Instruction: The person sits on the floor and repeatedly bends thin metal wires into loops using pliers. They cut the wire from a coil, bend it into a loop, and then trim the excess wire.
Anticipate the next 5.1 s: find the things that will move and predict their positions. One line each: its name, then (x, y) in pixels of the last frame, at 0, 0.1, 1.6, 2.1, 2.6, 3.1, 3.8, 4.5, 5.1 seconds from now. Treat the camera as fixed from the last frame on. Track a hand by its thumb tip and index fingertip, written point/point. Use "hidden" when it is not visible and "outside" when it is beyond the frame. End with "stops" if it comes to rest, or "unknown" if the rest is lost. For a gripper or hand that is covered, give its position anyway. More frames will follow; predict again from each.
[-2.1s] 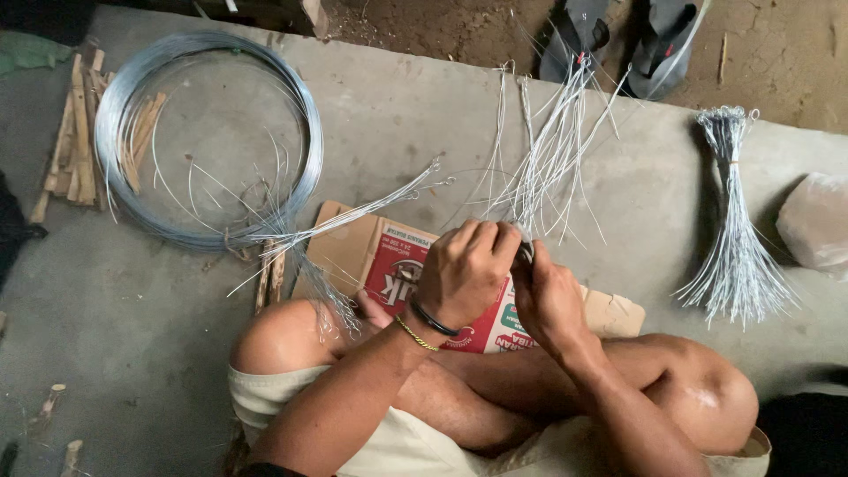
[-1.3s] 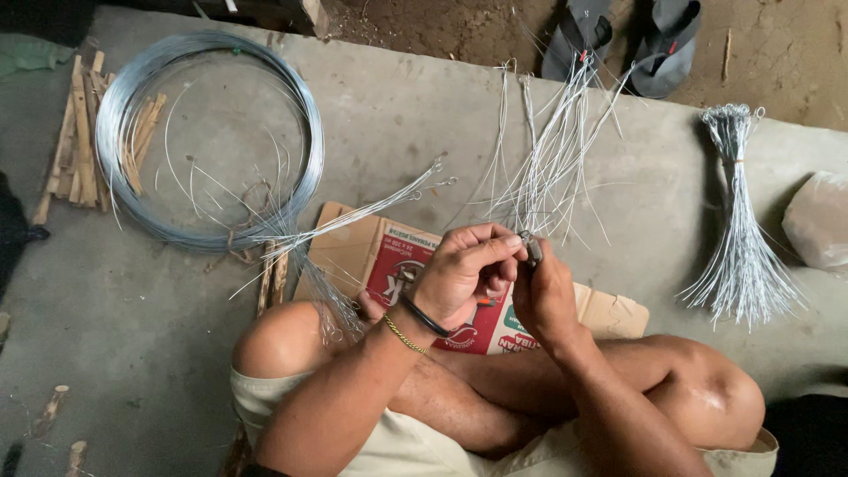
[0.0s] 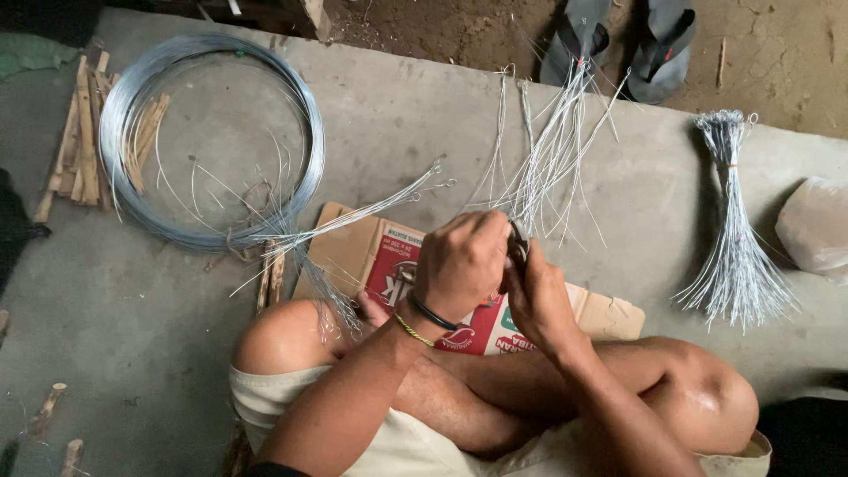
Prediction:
grey metal pliers: (518, 250) (512, 249) (473, 310) stops
black and orange wire cutters: hidden (469, 279) (469, 279) (469, 279) (469, 279) (469, 279) (469, 279) (469, 279) (454, 265)
thin looped wire: (510, 225) (502, 220) (525, 280) (531, 263) (464, 227) (352, 193) (506, 240) (454, 200) (445, 179)
left hand: (501, 228)/(499, 225) (495, 213)/(492, 213) (514, 256)/(519, 265) (537, 268)/(533, 251) (437, 195)/(437, 185) (235, 136)/(231, 136) (490, 250)/(494, 244) (444, 203)/(447, 201) (429, 186)/(444, 173)
right hand: (508, 263)/(515, 257) (503, 265)/(509, 258) (540, 299)/(534, 285) (547, 288)/(535, 286) (508, 284)/(493, 273) (501, 269)/(491, 268) (500, 263)/(498, 259) (488, 261)/(497, 241) (459, 286)/(469, 266)

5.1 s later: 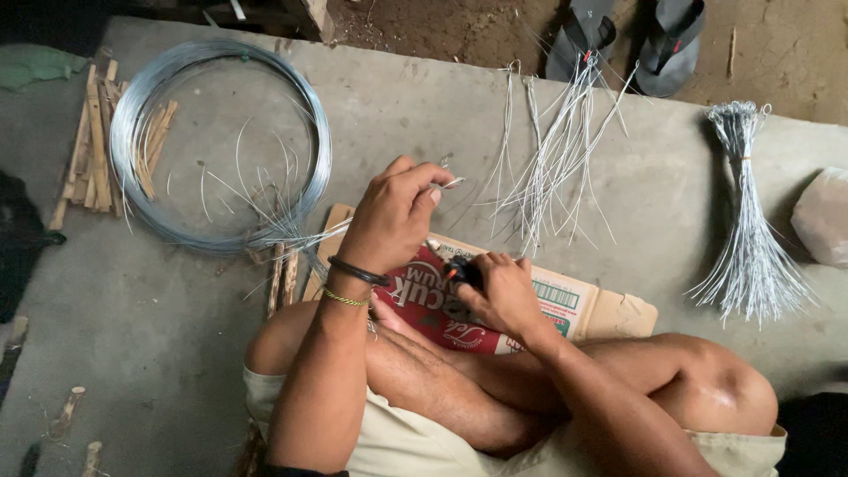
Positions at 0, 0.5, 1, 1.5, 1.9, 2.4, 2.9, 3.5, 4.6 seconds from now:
black and orange wire cutters: (458, 269) (511, 255) (507, 256) (507, 257) (475, 274) (451, 300) (429, 322) stops
thin looped wire: (448, 184) (479, 202) (485, 214) (486, 217) (489, 217) (446, 214) (548, 255) hidden hidden
left hand: (432, 191)/(447, 178) (462, 207)/(476, 197) (472, 218)/(483, 210) (476, 224)/(487, 215) (472, 225)/(486, 219) (518, 258)/(515, 256) (532, 259)/(572, 232) (478, 347)/(485, 332) (478, 320)/(459, 299)
right hand: (464, 289)/(473, 269) (494, 279)/(481, 263) (491, 273)/(486, 262) (480, 271)/(489, 278) (458, 283)/(471, 272) (535, 243)/(509, 247) (550, 264)/(551, 238) (518, 302)/(533, 286) (542, 357)/(551, 350)

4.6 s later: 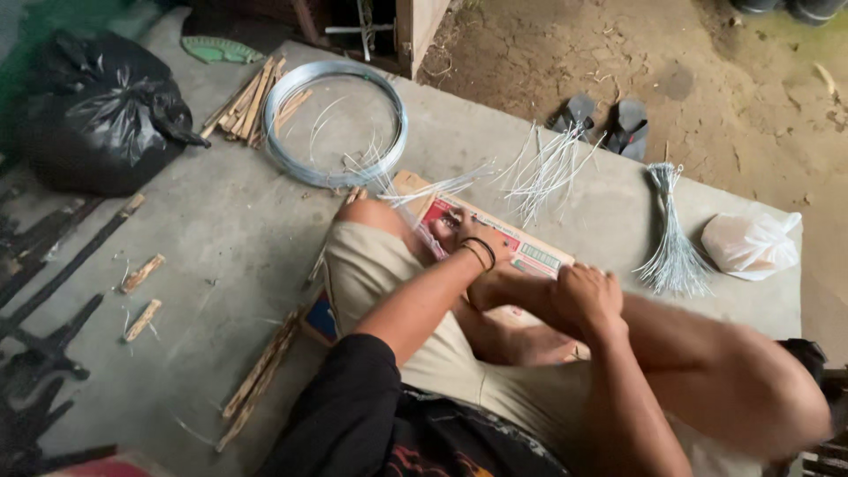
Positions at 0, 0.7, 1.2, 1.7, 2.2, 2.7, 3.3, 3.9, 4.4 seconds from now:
small bunch of looped wires: (424, 191) (424, 191) (429, 181) (496, 177) (602, 208) (598, 218) (643, 246) (591, 268) (576, 264)
thin looped wire: hidden hidden hidden hidden hidden (514, 174) (397, 119) (446, 178) (451, 195)
left hand: (509, 251)/(493, 242) (466, 252)/(452, 253) (423, 185)/(428, 177) (514, 189)/(500, 185) (546, 195)/(545, 174) (469, 153)/(471, 151) (333, 89)/(344, 99) (450, 179)/(443, 166) (455, 182)/(453, 183)
right hand: (557, 281)/(563, 283) (512, 311)/(515, 307) (500, 303)/(503, 295) (533, 239)/(530, 218) (582, 216)/(580, 220) (569, 231)/(579, 225) (615, 254)/(622, 246) (576, 301)/(579, 282) (546, 272)/(545, 259)

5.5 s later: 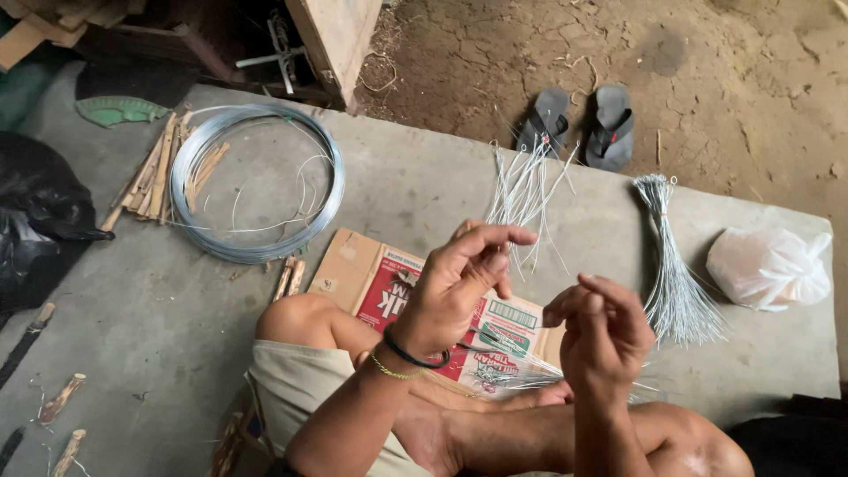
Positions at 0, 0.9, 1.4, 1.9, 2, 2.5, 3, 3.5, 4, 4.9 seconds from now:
thin looped wire: (541, 258) (534, 294) (535, 304) (531, 303) (526, 300) (521, 289) (529, 303) (528, 308) (523, 317) (527, 328)
left hand: (504, 257)/(527, 243) (523, 308)/(526, 281) (524, 316)/(532, 296) (526, 313)/(523, 303) (523, 308)/(518, 300) (518, 297)/(512, 290) (527, 314)/(524, 296) (520, 316)/(521, 277) (536, 322)/(520, 305) (520, 324)/(526, 305)
right hand: (593, 297)/(585, 276) (550, 309)/(557, 302) (541, 312)/(544, 304) (540, 314)/(536, 303) (531, 319)/(533, 303) (515, 308)/(523, 294) (542, 306)/(541, 303) (541, 313)/(540, 321) (533, 323)/(531, 324) (518, 327)/(522, 330)

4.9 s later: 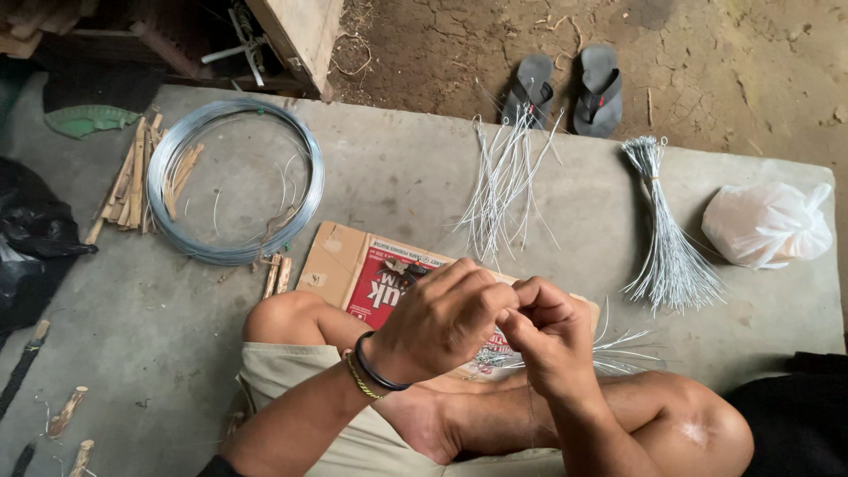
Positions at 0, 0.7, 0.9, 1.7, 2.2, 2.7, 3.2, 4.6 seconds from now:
thin looped wire: (509, 311) (485, 306) (503, 293) (503, 310) (503, 309) (503, 302) (500, 309) (500, 315)
left hand: (499, 309)/(502, 291) (480, 292)/(474, 269) (497, 296)/(504, 287) (507, 318)/(502, 305) (496, 314)/(494, 312) (499, 315)/(493, 307) (501, 320)/(490, 310) (502, 323)/(498, 310)
right hand: (501, 310)/(506, 313) (488, 313)/(492, 318) (508, 301)/(510, 308) (515, 315)/(522, 320) (506, 312)/(519, 308) (517, 307)/(518, 312) (508, 316)/(513, 319) (518, 324)/(520, 326)

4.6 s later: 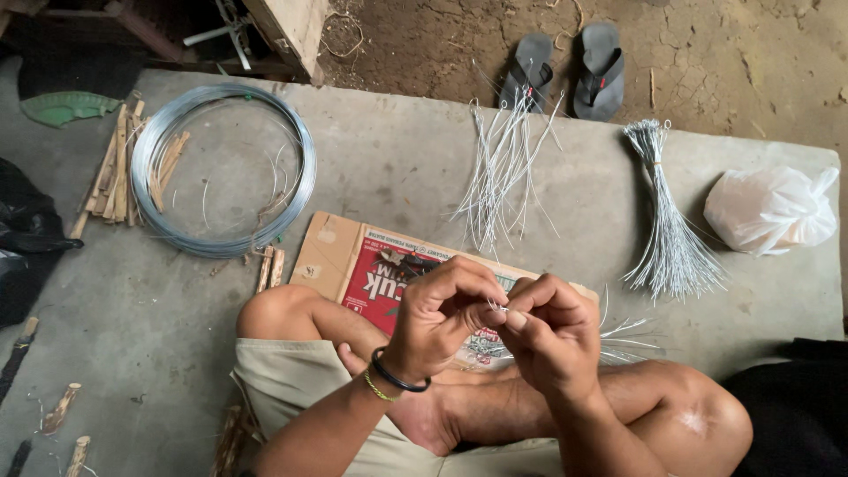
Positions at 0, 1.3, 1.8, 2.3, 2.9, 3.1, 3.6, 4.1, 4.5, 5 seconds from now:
grey metal pliers: hidden hidden hidden (435, 308) (435, 308) (435, 308) (431, 310) (462, 275) (474, 268) (466, 273)
thin looped wire: (500, 306) (493, 290) (486, 284) (477, 277) (453, 223) (459, 212) (457, 219) (459, 217) (463, 218) (469, 223)
left hand: (501, 315)/(497, 302) (496, 297)/(486, 291) (482, 279)/(483, 281) (461, 295)/(461, 288) (431, 258)/(432, 255) (428, 262)/(432, 256) (427, 264)/(431, 257) (423, 260)/(425, 256) (431, 257)/(431, 252) (441, 263)/(440, 257)
right hand: (518, 315)/(520, 317) (500, 297)/(508, 301) (485, 294)/(492, 291) (493, 288)/(485, 274) (454, 316)/(452, 289) (459, 317)/(455, 291) (439, 326)/(443, 302) (467, 293)/(452, 271) (459, 293)/(478, 264) (463, 294)/(462, 264)

